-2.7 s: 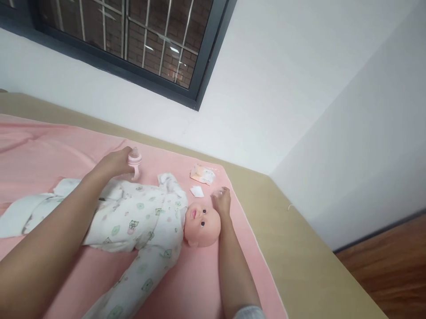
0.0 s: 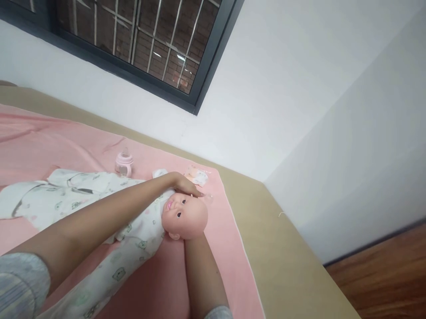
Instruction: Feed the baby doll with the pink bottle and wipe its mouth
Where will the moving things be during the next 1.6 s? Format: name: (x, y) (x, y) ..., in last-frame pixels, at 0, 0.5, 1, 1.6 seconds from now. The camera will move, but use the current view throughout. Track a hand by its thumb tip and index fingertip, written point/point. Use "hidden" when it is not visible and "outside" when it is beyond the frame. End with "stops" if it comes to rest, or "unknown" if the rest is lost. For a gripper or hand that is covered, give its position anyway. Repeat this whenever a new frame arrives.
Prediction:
baby doll in white pajamas: (126, 213) (125, 213) (120, 211) (116, 211)
left hand: (205, 201)/(194, 209) (207, 198)/(196, 205) (159, 152)/(162, 146) (128, 168)/(130, 156)

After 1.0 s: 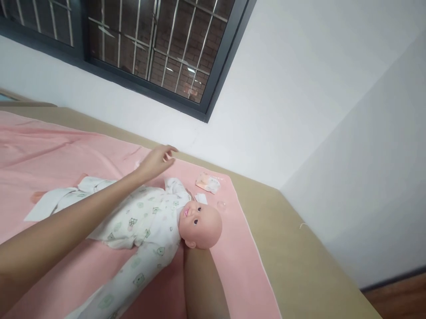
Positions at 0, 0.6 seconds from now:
left hand: (173, 160)/(175, 154) (145, 176)/(146, 164)
right hand: (177, 190)/(180, 194) (186, 189)/(189, 191)

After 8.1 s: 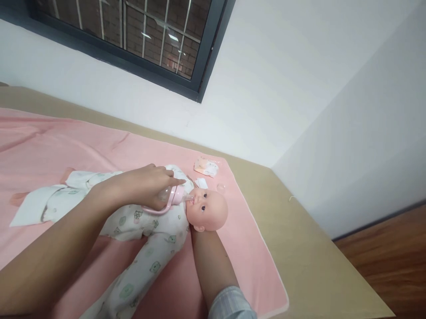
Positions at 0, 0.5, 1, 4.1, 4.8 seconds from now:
pink baby bottle: (171, 195) (171, 194) (151, 151) (140, 160) (140, 160)
folded white tissue: (202, 183) (202, 183) (202, 183) hidden (210, 181)
left hand: (160, 198)/(186, 185) (162, 197)/(186, 184) (152, 160)/(157, 144) (221, 198)/(214, 201) (202, 177)/(200, 162)

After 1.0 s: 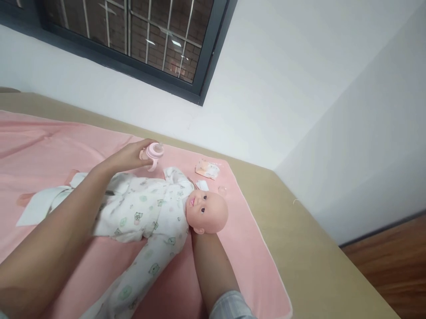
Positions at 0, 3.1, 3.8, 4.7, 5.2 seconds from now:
pink baby bottle: (152, 153) (141, 162) stops
folded white tissue: (202, 185) hidden (210, 183) (190, 203) (191, 203)
left hand: (153, 161)/(159, 146) (221, 200)/(215, 203) (203, 179)/(200, 164) (197, 205)/(197, 205) (193, 205)/(197, 205)
right hand: (168, 198)/(175, 197) (207, 189)/(205, 191) (217, 184)/(211, 180) (214, 187)/(208, 180) (209, 188)/(205, 183)

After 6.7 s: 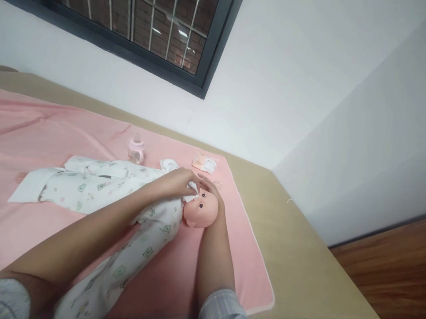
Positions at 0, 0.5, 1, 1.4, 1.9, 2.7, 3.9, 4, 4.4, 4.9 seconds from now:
left hand: (192, 192)/(198, 195) (191, 189)/(196, 193) (187, 195)/(191, 197) (187, 190)/(189, 191) (191, 187)/(194, 189) (193, 191)/(198, 194) (186, 191)/(189, 192) (187, 189)/(189, 191) (189, 188)/(194, 190) (191, 194)/(196, 197)

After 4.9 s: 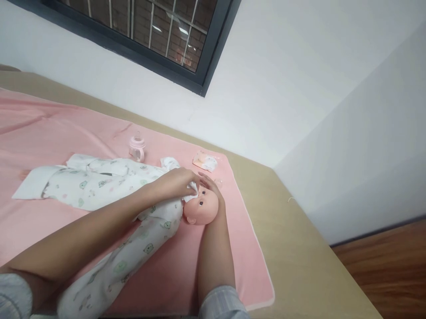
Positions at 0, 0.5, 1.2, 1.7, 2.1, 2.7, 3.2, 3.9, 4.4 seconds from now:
folded white tissue: (191, 191) (191, 183) (193, 166) (194, 178) stops
left hand: (192, 191)/(196, 194) (193, 181)/(196, 183) (187, 158)/(187, 154) (139, 129)/(136, 127) (140, 147)/(132, 133) (141, 154)/(139, 137) (143, 156)/(138, 135) unknown
right hand: (203, 178)/(200, 174) (206, 176)/(202, 172) (208, 167)/(201, 169) (202, 178)/(198, 177) (212, 177)/(210, 173) (217, 183)/(226, 177) (216, 186)/(226, 178) (216, 186)/(226, 179) (218, 182)/(228, 177)

